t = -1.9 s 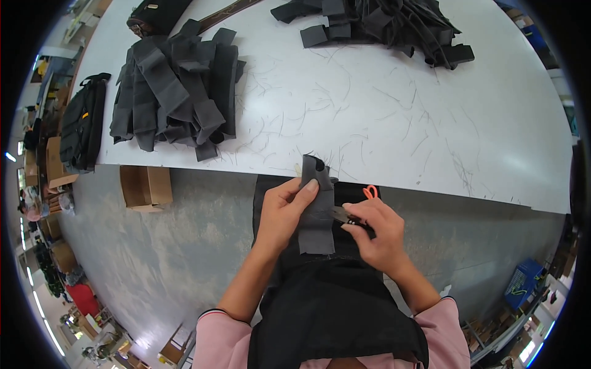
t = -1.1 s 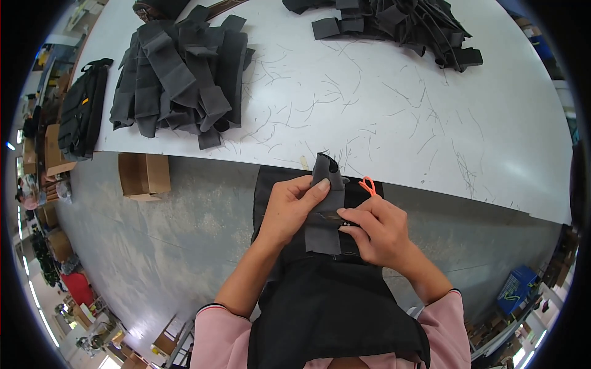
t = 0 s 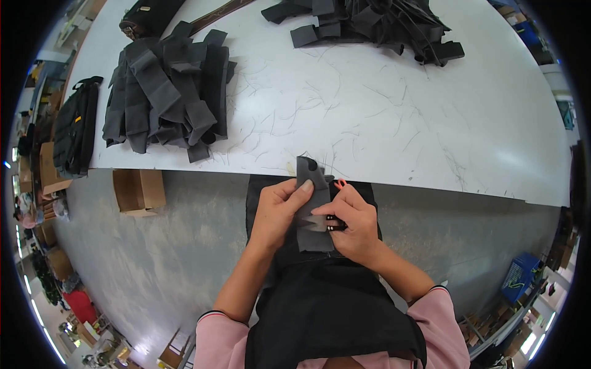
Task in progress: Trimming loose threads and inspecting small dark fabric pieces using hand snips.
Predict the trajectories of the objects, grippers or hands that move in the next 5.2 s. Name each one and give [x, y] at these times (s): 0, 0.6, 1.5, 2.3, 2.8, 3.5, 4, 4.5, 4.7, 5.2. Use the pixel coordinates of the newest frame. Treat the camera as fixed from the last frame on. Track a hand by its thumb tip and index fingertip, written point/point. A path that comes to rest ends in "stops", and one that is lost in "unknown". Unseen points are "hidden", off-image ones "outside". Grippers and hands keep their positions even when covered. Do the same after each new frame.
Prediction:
thread snips with orange cord: [327, 223] [355, 219] [358, 191] [447, 87] [434, 120] [389, 203] [442, 102] [458, 51] [530, 48] hidden
dark fabric strip: [314, 205] [309, 193] [273, 152] hidden hidden hidden hidden hidden hidden hidden
dark fabric strip: hidden hidden hidden hidden hidden [361, 143] [294, 84] [299, 36] outside outside
tangled bunch of dark fabric strips: [374, 23] [374, 23] [374, 23] [374, 23] [392, 2] [357, 2] stops
left hand: [309, 186]/[318, 193] [303, 168]/[313, 172] [244, 151]/[258, 149] [141, 74]/[144, 67] [369, 103]/[382, 85] [370, 130]/[359, 121] [299, 76]/[287, 63] [297, 29]/[284, 22] outside outside
right hand: [322, 217]/[322, 211] [330, 223]/[327, 212] [338, 200]/[352, 180] [440, 61]/[436, 45] [468, 105]/[469, 102] [398, 202]/[392, 196] [446, 51]/[442, 50] [449, 32]/[450, 27] unknown

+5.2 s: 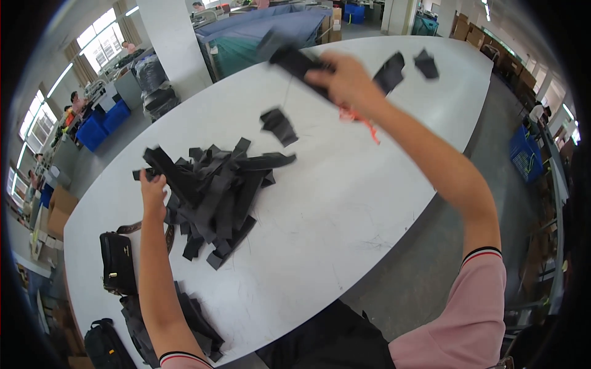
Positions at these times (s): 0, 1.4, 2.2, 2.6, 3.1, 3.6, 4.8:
thread snips with orange cord: [351, 111] [343, 312] [299, 294] [302, 303] [273, 326] [283, 329] [274, 307]
stack of dark fabric strips: [297, 63] [334, 281] [281, 345] [272, 344] [268, 347] [253, 361] [251, 341]
left hand: [162, 176]/[145, 168] [319, 305]/[308, 282] [271, 334]/[277, 323] [261, 337]/[268, 330] [256, 343]/[264, 335] [242, 360]/[251, 351] [252, 344]/[253, 326]
right hand: [309, 77]/[314, 71] [339, 281]/[340, 285] [296, 296]/[294, 290] [299, 308]/[294, 300] [283, 326]/[274, 321] [289, 330]/[281, 325] [280, 310]/[275, 303]

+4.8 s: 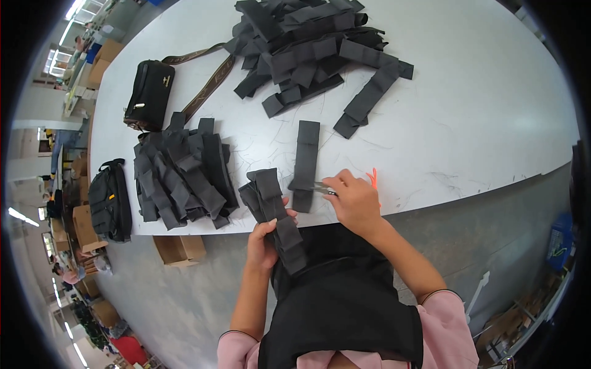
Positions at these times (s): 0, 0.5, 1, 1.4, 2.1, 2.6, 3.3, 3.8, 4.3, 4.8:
thread snips with orange cord: [325, 189] [289, 202] [319, 180] [326, 214] [314, 180] [344, 135] [330, 182] [308, 184] [313, 177] [332, 205]
stack of dark fabric strips: [274, 218] [269, 228] [268, 170] [301, 209] [294, 213] [310, 147] [290, 210] [284, 209] [276, 210] [300, 202]
left hand: [275, 223]/[285, 201] [266, 235]/[280, 212] [280, 171]/[280, 165] [289, 196]/[304, 194] [303, 212]/[302, 196] [314, 145]/[314, 136] [293, 205]/[296, 193] [292, 205]/[293, 199] [279, 207]/[281, 200] [281, 191]/[294, 186]
right hand: [329, 195]/[329, 183] [298, 207]/[297, 202] [314, 184]/[322, 163] [310, 220]/[311, 208] [325, 189]/[321, 182] [339, 142]/[352, 127] [334, 195]/[334, 185] [321, 192]/[315, 183] [325, 179]/[322, 169] [318, 207]/[318, 194]

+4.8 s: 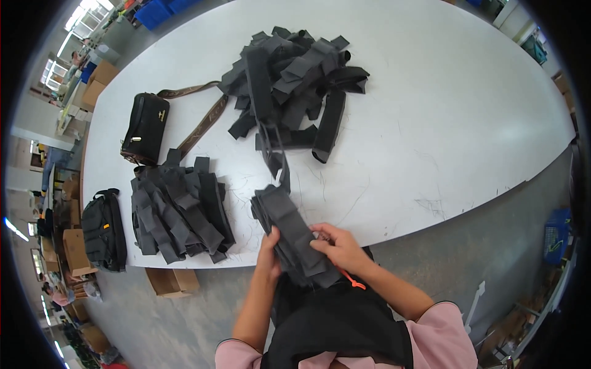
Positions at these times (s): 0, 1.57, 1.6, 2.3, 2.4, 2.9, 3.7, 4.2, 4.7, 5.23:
thread snips with orange cord: [323, 237] [262, 249] [260, 247] [280, 216] [284, 228] [268, 241] [310, 207] [310, 211] [304, 224] [309, 223]
stack of dark fabric strips: [294, 236] [256, 276] [256, 276] [235, 267] [240, 271] [243, 278] [262, 198] [291, 249] [295, 255] [296, 256]
left hand: [276, 226]/[287, 221] [255, 277]/[253, 265] [256, 277]/[254, 265] [246, 269]/[240, 254] [247, 271]/[243, 259] [249, 282]/[250, 267] [269, 210]/[252, 183] [299, 250]/[301, 227] [303, 254]/[306, 233] [304, 257]/[306, 237]
right hand: [311, 240]/[310, 227] [282, 250]/[272, 246] [279, 251]/[268, 246] [278, 223]/[282, 211] [285, 233]/[285, 221] [277, 245]/[271, 239] [302, 216]/[305, 202] [311, 216]/[314, 207] [309, 227]/[313, 221] [315, 225]/[318, 223]

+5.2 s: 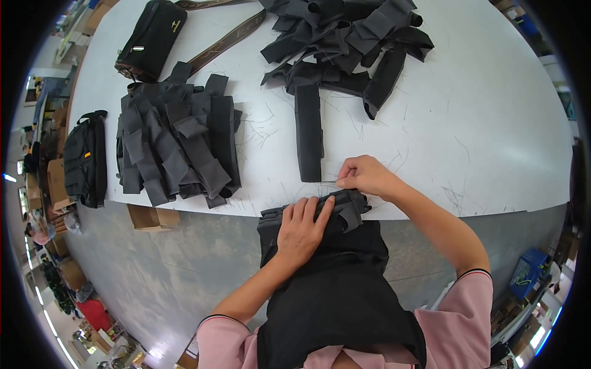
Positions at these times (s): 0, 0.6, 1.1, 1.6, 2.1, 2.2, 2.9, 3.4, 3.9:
thread snips with orange cord: [332, 182] [335, 165] [357, 188] [319, 233] [342, 196] [332, 183] [353, 179] [337, 185] [367, 161]
stack of dark fabric strips: [312, 217] [312, 218] [275, 196] [306, 230] [286, 225] [284, 225] [304, 221] [309, 227] [261, 230]
dark fabric strip: [309, 133] [309, 133] [340, 195] hidden hidden hidden hidden hidden hidden
left hand: [320, 219]/[330, 197] [315, 224]/[327, 199] [284, 203]/[286, 182] [302, 236]/[308, 217] [281, 222]/[295, 208] [285, 227]/[293, 211] [298, 230]/[318, 201] [305, 231]/[325, 206] [274, 252]/[273, 212]
right hand: [339, 185]/[342, 183] [338, 170]/[341, 162] [331, 199]/[333, 201] [310, 242]/[315, 244] [338, 201]/[342, 190] [329, 191]/[334, 173] [350, 183]/[354, 173] [344, 187]/[349, 185] [353, 163]/[354, 155]

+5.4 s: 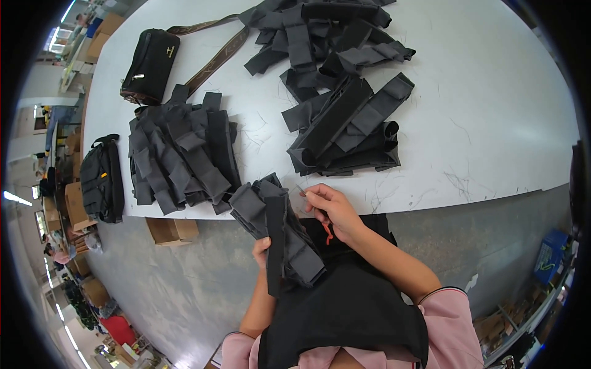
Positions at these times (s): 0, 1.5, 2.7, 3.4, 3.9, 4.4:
thread snips with orange cord: [310, 199] [477, 207] [359, 172] [366, 120] [386, 60] outside
stack of dark fabric strips: [277, 232] [462, 96] [477, 131] [477, 131] [477, 131] hidden
tangled bunch of dark fabric strips: [344, 120] [344, 120] [345, 97] [343, 35] outside outside
left hand: [269, 242]/[284, 206] [469, 113]/[466, 78] [325, 117]/[304, 87] unknown
right hand: [309, 193]/[303, 196] [489, 201]/[483, 191] [358, 178]/[353, 162] [350, 122]/[355, 98] [297, 50]/[307, 45] outside

